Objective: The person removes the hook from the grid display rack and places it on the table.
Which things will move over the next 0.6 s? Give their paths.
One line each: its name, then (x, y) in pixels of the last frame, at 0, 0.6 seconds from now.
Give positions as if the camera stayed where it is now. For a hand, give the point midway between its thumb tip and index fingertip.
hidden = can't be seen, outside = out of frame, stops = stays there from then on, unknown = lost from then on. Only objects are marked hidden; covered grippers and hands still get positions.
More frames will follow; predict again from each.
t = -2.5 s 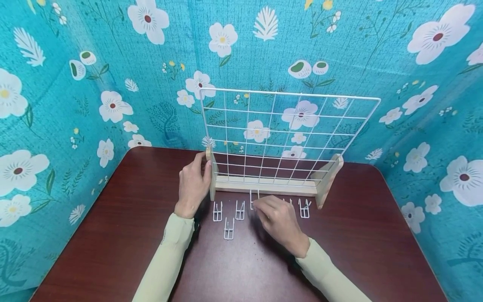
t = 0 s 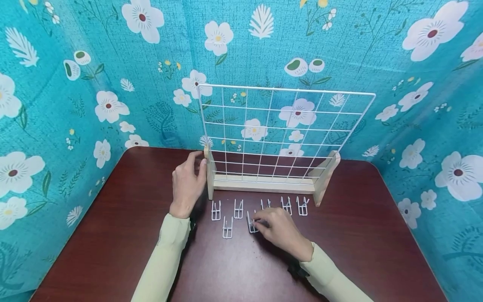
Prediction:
left hand: (207, 156) (203, 167)

